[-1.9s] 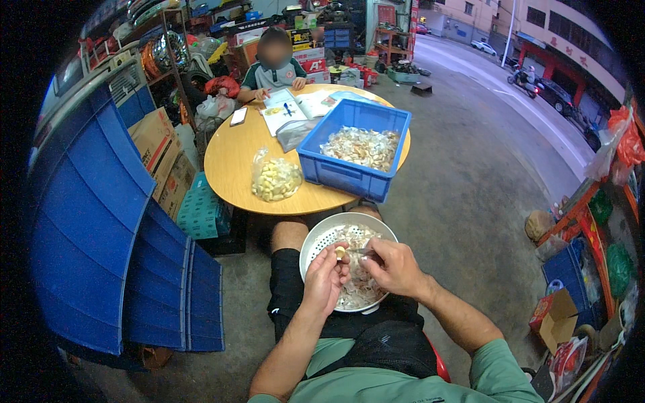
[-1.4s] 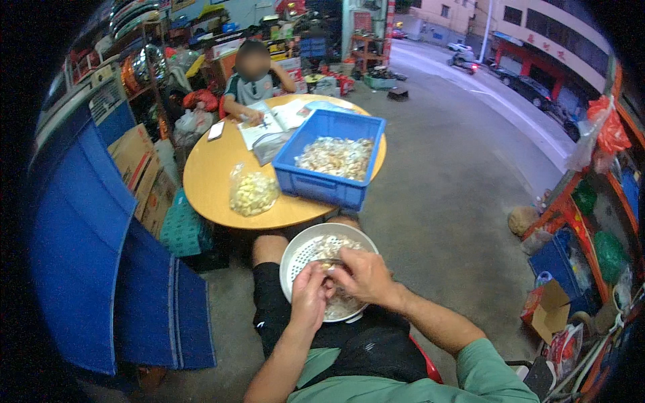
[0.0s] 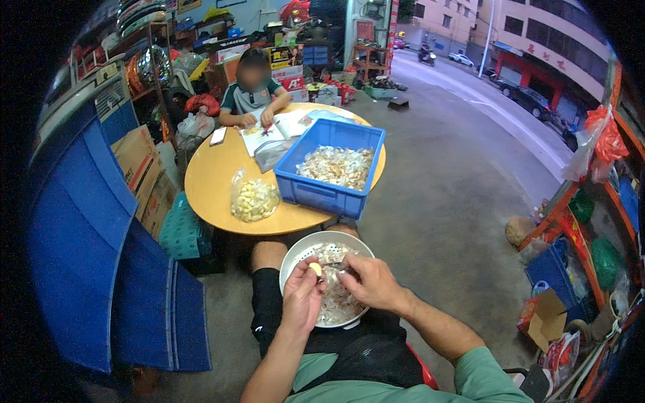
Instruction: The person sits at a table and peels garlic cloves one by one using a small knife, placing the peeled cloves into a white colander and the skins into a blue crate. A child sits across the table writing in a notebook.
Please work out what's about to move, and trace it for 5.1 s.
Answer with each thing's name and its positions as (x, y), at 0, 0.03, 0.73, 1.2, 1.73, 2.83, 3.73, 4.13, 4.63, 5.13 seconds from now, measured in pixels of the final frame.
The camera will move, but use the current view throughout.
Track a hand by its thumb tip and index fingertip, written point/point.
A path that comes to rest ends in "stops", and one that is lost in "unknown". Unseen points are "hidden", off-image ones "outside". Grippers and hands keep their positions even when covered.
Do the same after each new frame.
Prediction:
garlic clove: (315, 269) (317, 268) (327, 272) (325, 272) (321, 272) (330, 276) stops
left hand: (312, 269)/(315, 258) (313, 269)/(315, 259) (324, 275)/(323, 264) (324, 276)/(321, 267) (318, 274)/(320, 266) (326, 278)/(327, 270) (322, 280)/(325, 271) (323, 282)/(325, 272) (327, 282)/(324, 273) (328, 280)/(323, 270)

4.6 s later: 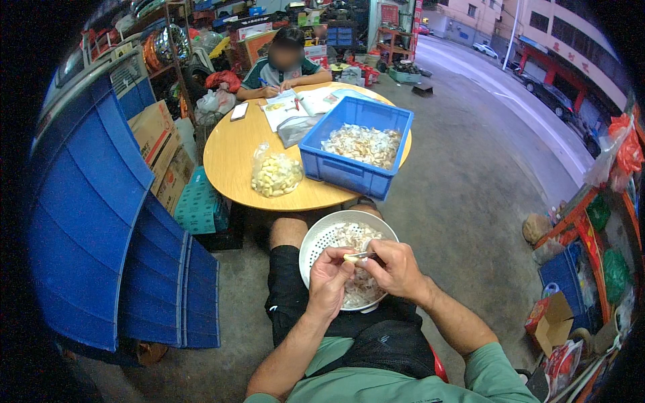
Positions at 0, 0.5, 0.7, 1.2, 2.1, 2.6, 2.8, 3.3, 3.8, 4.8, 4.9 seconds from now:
small paring knife: (366, 254) (367, 258) (371, 250) (375, 242) (367, 254) (365, 251) (365, 257) (374, 248) (364, 251) (369, 249) (370, 249)
left hand: (350, 263)/(347, 253) (351, 260)/(347, 251) (348, 258)/(346, 249) (340, 255)/(340, 247) (347, 258)/(345, 249) (350, 261)/(348, 250) (351, 263)/(348, 251) (340, 256)/(342, 245) (349, 259)/(347, 246) (340, 254)/(343, 247) (340, 254)/(343, 248)
right hand: (361, 263)/(377, 259) (363, 265)/(374, 263) (369, 259)/(379, 258) (373, 253)/(383, 249) (364, 263)/(376, 256) (360, 263)/(375, 257) (361, 264)/(375, 258) (370, 256)/(382, 255) (363, 262)/(374, 256) (367, 259)/(380, 255) (366, 258)/(379, 254)

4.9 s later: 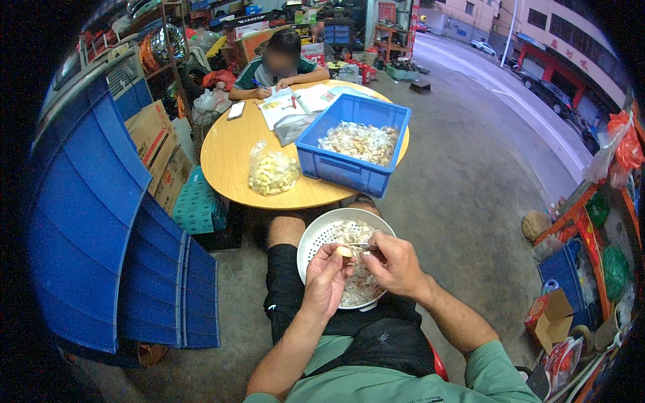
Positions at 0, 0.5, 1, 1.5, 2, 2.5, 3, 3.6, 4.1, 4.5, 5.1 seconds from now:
small paring knife: (367, 247) (362, 254) (365, 244) (364, 251) (373, 241) (360, 253) (358, 256) (359, 255) (357, 258) (362, 257) (362, 255)
garlic clove: (345, 251) (348, 253) (348, 251) (350, 255) (345, 247) (287, 200) hidden hidden hidden hidden hidden
left hand: (337, 253)/(340, 246) (343, 257)/(339, 251) (340, 255)/(340, 247) (344, 259)/(342, 251) (339, 251)/(339, 244) (285, 198)/(286, 195) (263, 164)/(266, 157) (270, 148)/(272, 136) (356, 142)/(361, 139) (351, 172)/(365, 153) (359, 152)/(361, 152)

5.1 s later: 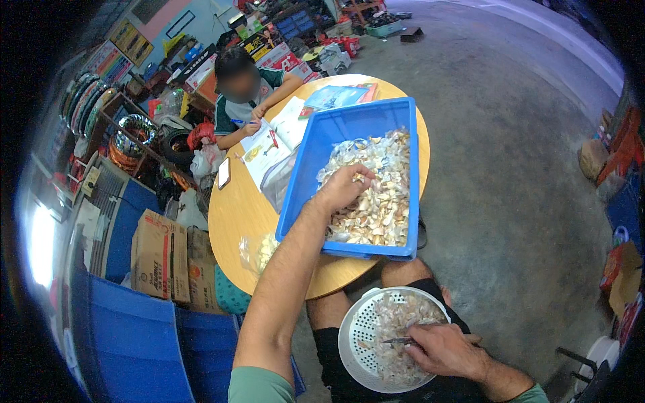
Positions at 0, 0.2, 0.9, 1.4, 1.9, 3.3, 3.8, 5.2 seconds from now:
small paring knife: (403, 341) (404, 340) (404, 339) (406, 338) (407, 339) (410, 338) (414, 338) (396, 376)
unpeeled garlic clove: hidden hidden hidden hidden hidden hidden (362, 172) (386, 375)
left hand: (369, 185)/(371, 182) (366, 166)/(369, 168) (358, 163)/(360, 163) (376, 191)/(372, 190) (381, 204)/(378, 196) (378, 209)/(374, 201) (366, 174)/(369, 166) (380, 379)/(392, 366)
right hand: (409, 351)/(412, 339) (409, 349)/(414, 338) (409, 348)/(415, 340) (411, 348)/(417, 339) (412, 348)/(415, 338) (415, 350)/(416, 336) (417, 348)/(420, 336) (412, 378)/(396, 377)

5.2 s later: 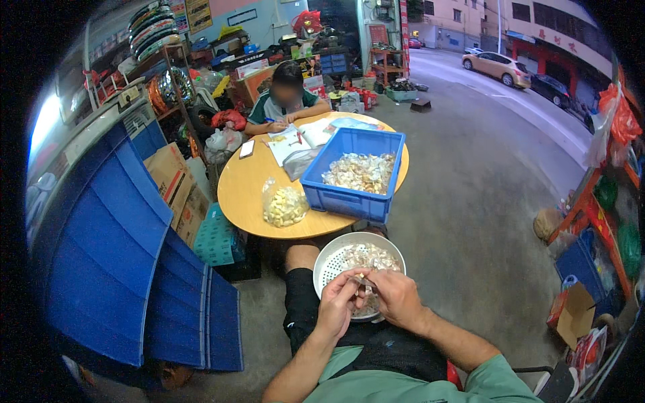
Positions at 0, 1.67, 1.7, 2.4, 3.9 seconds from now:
small paring knife: (367, 280) (357, 281) (357, 282) (354, 276) (367, 270)
right hand: (378, 289)/(368, 275) (367, 289)/(363, 276) (366, 290)/(363, 276) (363, 285)/(356, 271) (370, 280)/(363, 265)

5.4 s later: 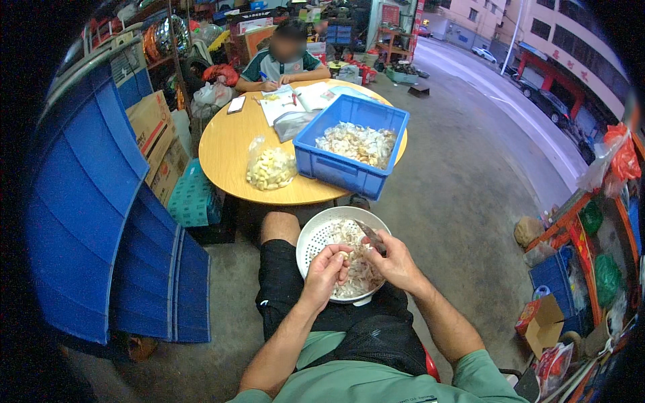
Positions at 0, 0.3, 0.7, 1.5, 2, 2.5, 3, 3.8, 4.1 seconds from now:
small paring knife: (372, 237) (363, 239) (355, 252) (359, 257) (358, 256) (355, 259) (359, 255) (358, 251) (362, 250)
left hand: (342, 253)/(350, 248) (338, 251)/(351, 253) (340, 253)/(353, 257) (341, 253)/(355, 263) (346, 258)/(355, 258) (343, 262)/(349, 254) (334, 254)/(346, 249) (339, 253)/(348, 253) (340, 255)/(351, 252)
right hand: (369, 248)/(368, 240) (366, 251)/(373, 246) (355, 263)/(368, 254) (355, 266)/(370, 258) (356, 262)/(372, 259) (354, 264)/(362, 260) (362, 265)/(368, 261) (355, 262)/(367, 254) (357, 260)/(370, 255)

